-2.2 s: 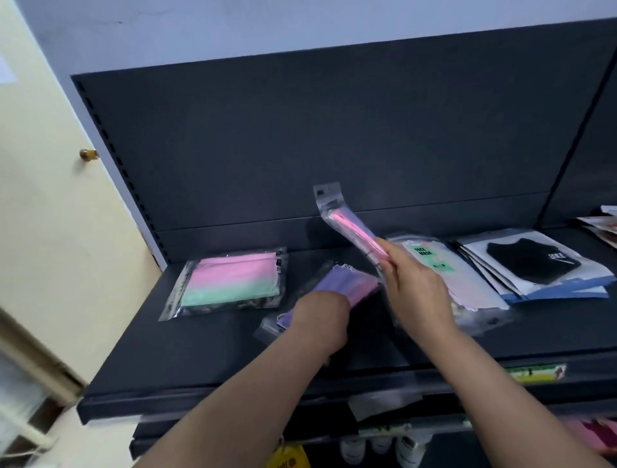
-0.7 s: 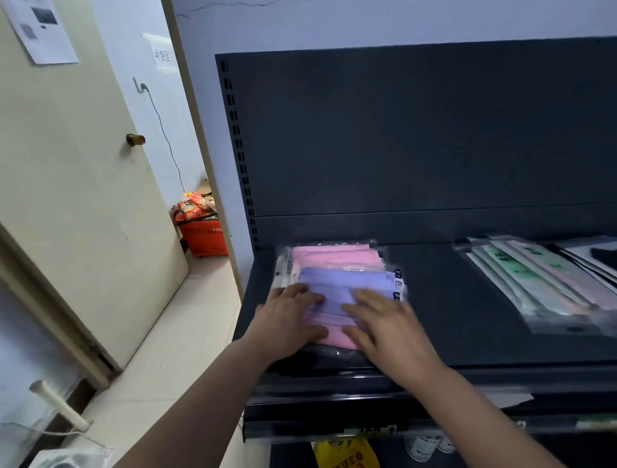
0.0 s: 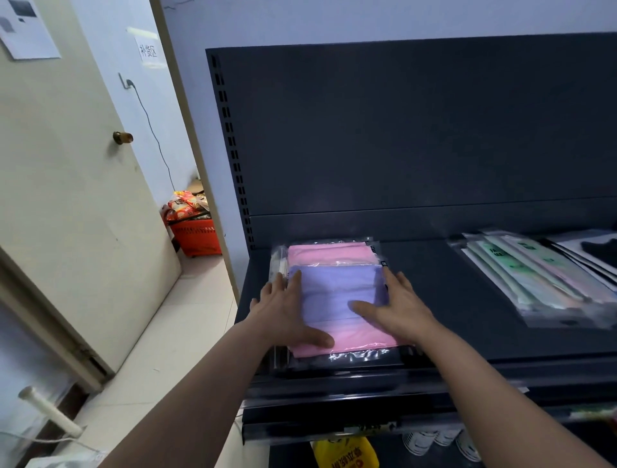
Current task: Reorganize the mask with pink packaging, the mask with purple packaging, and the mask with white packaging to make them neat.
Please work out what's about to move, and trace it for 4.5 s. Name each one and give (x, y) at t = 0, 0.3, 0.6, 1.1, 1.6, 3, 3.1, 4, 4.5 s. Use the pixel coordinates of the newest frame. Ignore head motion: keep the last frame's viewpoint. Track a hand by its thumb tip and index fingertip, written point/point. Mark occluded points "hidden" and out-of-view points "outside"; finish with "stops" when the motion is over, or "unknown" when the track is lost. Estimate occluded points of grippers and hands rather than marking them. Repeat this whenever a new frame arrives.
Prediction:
purple-pink mask pack: (337, 321) (334, 321) (336, 324) (307, 332) stops
pale green face mask pack: (516, 273) (516, 273) (516, 273) (516, 273) (516, 273) (572, 267) (569, 269) (545, 254) (460, 256)
pale blue-pink face mask pack: (561, 268) (561, 268) (561, 268) (561, 268) (561, 268) outside (600, 202) (597, 209) (544, 212)
left hand: (334, 344)/(300, 270) (332, 342)/(309, 275) (337, 342)/(336, 284) (451, 301)/(451, 275) (538, 277)/(536, 263) (567, 259)/(578, 256) (552, 261)/(580, 255) (572, 269)/(562, 264) (486, 275)/(478, 260)
right hand: (353, 306)/(379, 264) (351, 305)/(368, 270) (356, 309)/(350, 288) (501, 292)/(511, 262) (541, 280)/(543, 262) outside outside outside (598, 251)/(579, 216)

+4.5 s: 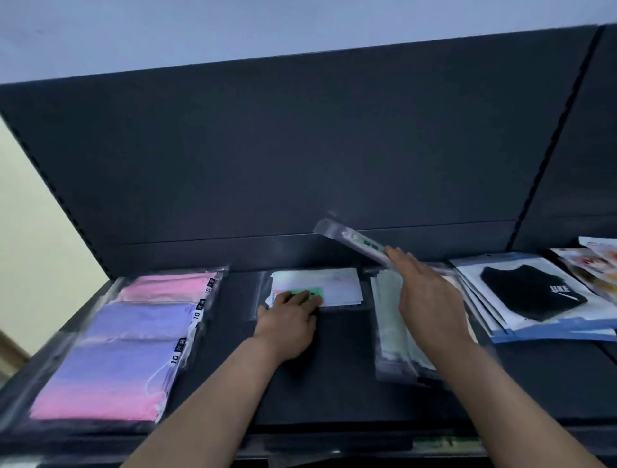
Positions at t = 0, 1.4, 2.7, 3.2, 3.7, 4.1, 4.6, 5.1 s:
pale green face mask pack: (314, 288) (316, 273) stops
pale blue-pink face mask pack: (364, 245) (323, 300) (318, 289) stops
beige face mask pack: (410, 323) (410, 323) (527, 327) (342, 312) (318, 322) (317, 327) (314, 324) (318, 313)
left hand: (311, 314)/(318, 294) (300, 324)/(312, 298) (436, 316)/(462, 313) (312, 332)/(329, 298) (325, 343)/(300, 313) (300, 322)/(266, 300) (295, 328)/(277, 292) (421, 329)/(415, 335)
right hand: (415, 293)/(394, 251) (403, 320)/(403, 292) (521, 310)/(489, 292) (416, 332)/(418, 285) (416, 333)/(422, 317) (354, 334)/(373, 302) (367, 322)/(370, 300) (476, 353)/(447, 319)

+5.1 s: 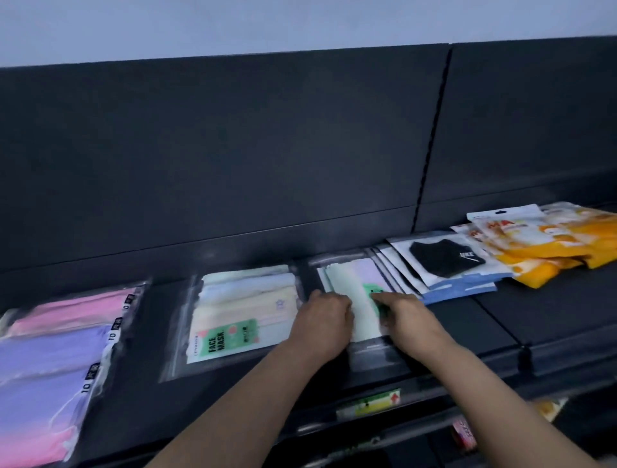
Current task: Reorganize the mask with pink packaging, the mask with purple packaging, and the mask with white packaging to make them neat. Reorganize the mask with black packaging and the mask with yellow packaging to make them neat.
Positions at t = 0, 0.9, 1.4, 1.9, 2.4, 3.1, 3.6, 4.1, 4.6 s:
green-lilac face mask pack: (359, 297) (380, 292) (368, 263) (263, 325) (261, 333) (257, 317) stops
white face mask pack: hidden (364, 293) (364, 293) (364, 293) (363, 279) (249, 365) (255, 362) (269, 362) (241, 373)
left hand: (345, 309)/(343, 315) (413, 311)/(355, 296) (361, 273)/(357, 275) (241, 369)/(256, 340) (250, 349)/(252, 317) (231, 387)/(214, 328) (240, 377)/(198, 331) (240, 338)/(229, 311) (379, 292)/(379, 278)
right hand: (392, 322)/(369, 297) (422, 289)/(408, 267) (415, 283)/(401, 268) (327, 325)/(343, 286) (367, 298)/(351, 260) (257, 357)/(273, 312) (270, 363)/(295, 319) (306, 336)/(295, 311) (437, 295)/(416, 271)

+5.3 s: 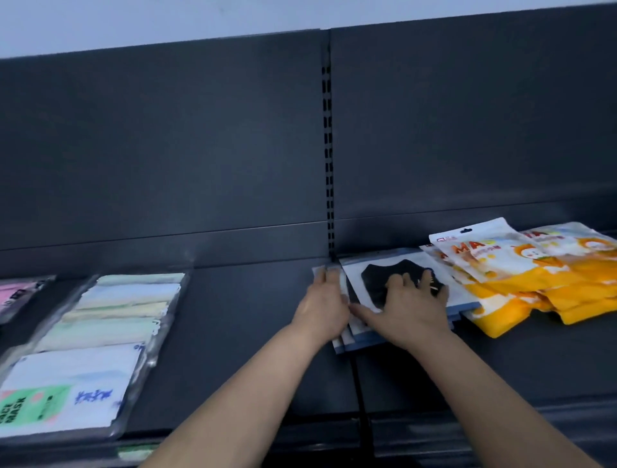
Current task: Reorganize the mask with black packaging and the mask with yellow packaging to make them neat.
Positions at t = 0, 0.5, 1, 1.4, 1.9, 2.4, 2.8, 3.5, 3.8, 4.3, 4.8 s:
black mask pack: (400, 282) (407, 282) (391, 297) (320, 271) (279, 293) (284, 290) (278, 291) (270, 273) stops
black mask pack: hidden hidden hidden (417, 296) (417, 296) (404, 293) (388, 297) (261, 331) (259, 325) (270, 329) (270, 329)
black mask pack: hidden hidden hidden hidden hidden hidden hidden (398, 302) (398, 302) (398, 302) (399, 214)
left hand: (341, 294)/(339, 266) (331, 307)/(331, 272) (338, 315)/(377, 280) (273, 320)/(288, 305) (283, 326)/(282, 305) (259, 309)/(253, 277) (214, 318)/(231, 290) (189, 316)/(215, 283) (258, 368)/(268, 323) (287, 336)/(289, 300) (353, 326)/(361, 303)
right hand: (349, 303)/(390, 283) (363, 320)/(382, 271) (378, 321)/(384, 270) (381, 288)/(386, 264) (356, 320)/(376, 286) (385, 311)/(369, 276) (353, 331)/(370, 281) (270, 372)/(251, 360) (277, 359)/(268, 327) (354, 327)/(383, 293) (441, 264)/(427, 216)

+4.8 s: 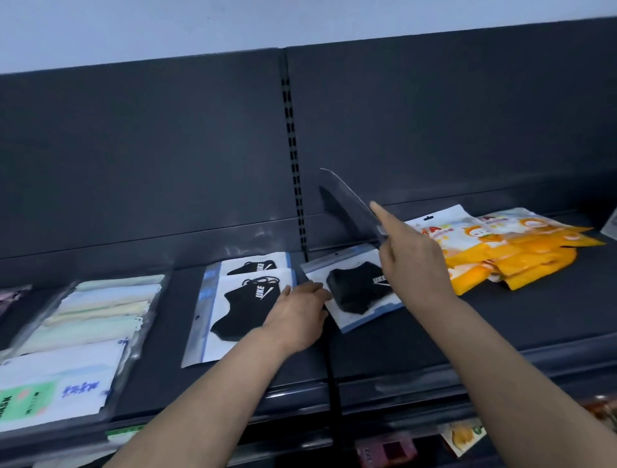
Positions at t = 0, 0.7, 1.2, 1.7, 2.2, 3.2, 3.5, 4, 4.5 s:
black mask pack: (355, 203) (424, 243) (428, 242) (380, 231) (276, 286) (246, 331) (252, 319) (250, 337) (249, 342)
black mask pack: (359, 287) (380, 300) (362, 289) (291, 280) (261, 282) stops
left hand: (324, 305)/(331, 286) (390, 335)/(384, 282) (375, 326)/(363, 294) (286, 301)/(297, 264) (167, 314)/(163, 296) (242, 356)/(206, 314) (253, 341)/(214, 304) (246, 339)/(207, 305) (249, 328)/(228, 286)
right hand: (391, 244)/(377, 203) (443, 274)/(413, 242) (447, 282)/(423, 250) (413, 274)/(389, 241) (313, 324)/(285, 292) (251, 353)/(279, 301) (260, 339)/(285, 293) (246, 351)/(289, 298) (260, 330)/(289, 302)

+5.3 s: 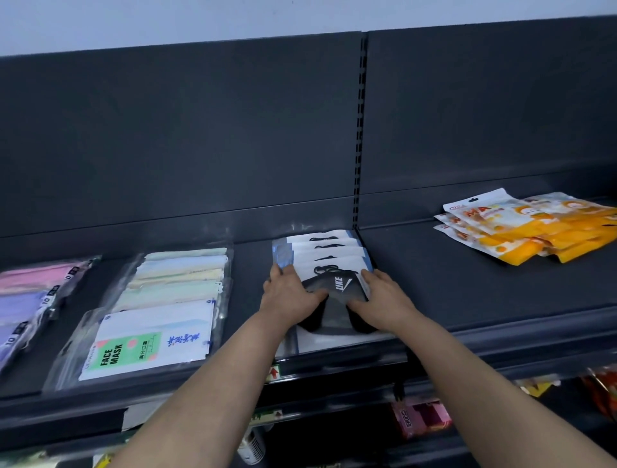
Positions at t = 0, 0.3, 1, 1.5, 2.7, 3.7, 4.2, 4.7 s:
yellow mask pouch: (499, 215) (499, 215) (499, 215) (537, 214) (418, 240) (417, 231) (414, 223) (414, 223)
yellow mask pouch: hidden hidden hidden hidden (537, 222) (501, 249) (460, 255) (450, 248)
left hand: (328, 289)/(292, 269) (341, 273)/(329, 258) (487, 233)/(476, 219) (522, 224)/(536, 202) (465, 247)/(443, 229) (460, 242)/(437, 238) (432, 254)/(407, 245) (450, 276)/(442, 245)
right hand: (346, 299)/(361, 272) (384, 284)/(380, 261) (494, 241)/(494, 214) (587, 220)/(570, 201) (523, 239)/(519, 215) (511, 267)/(496, 245) (481, 279)/(467, 257) (476, 267)/(465, 249)

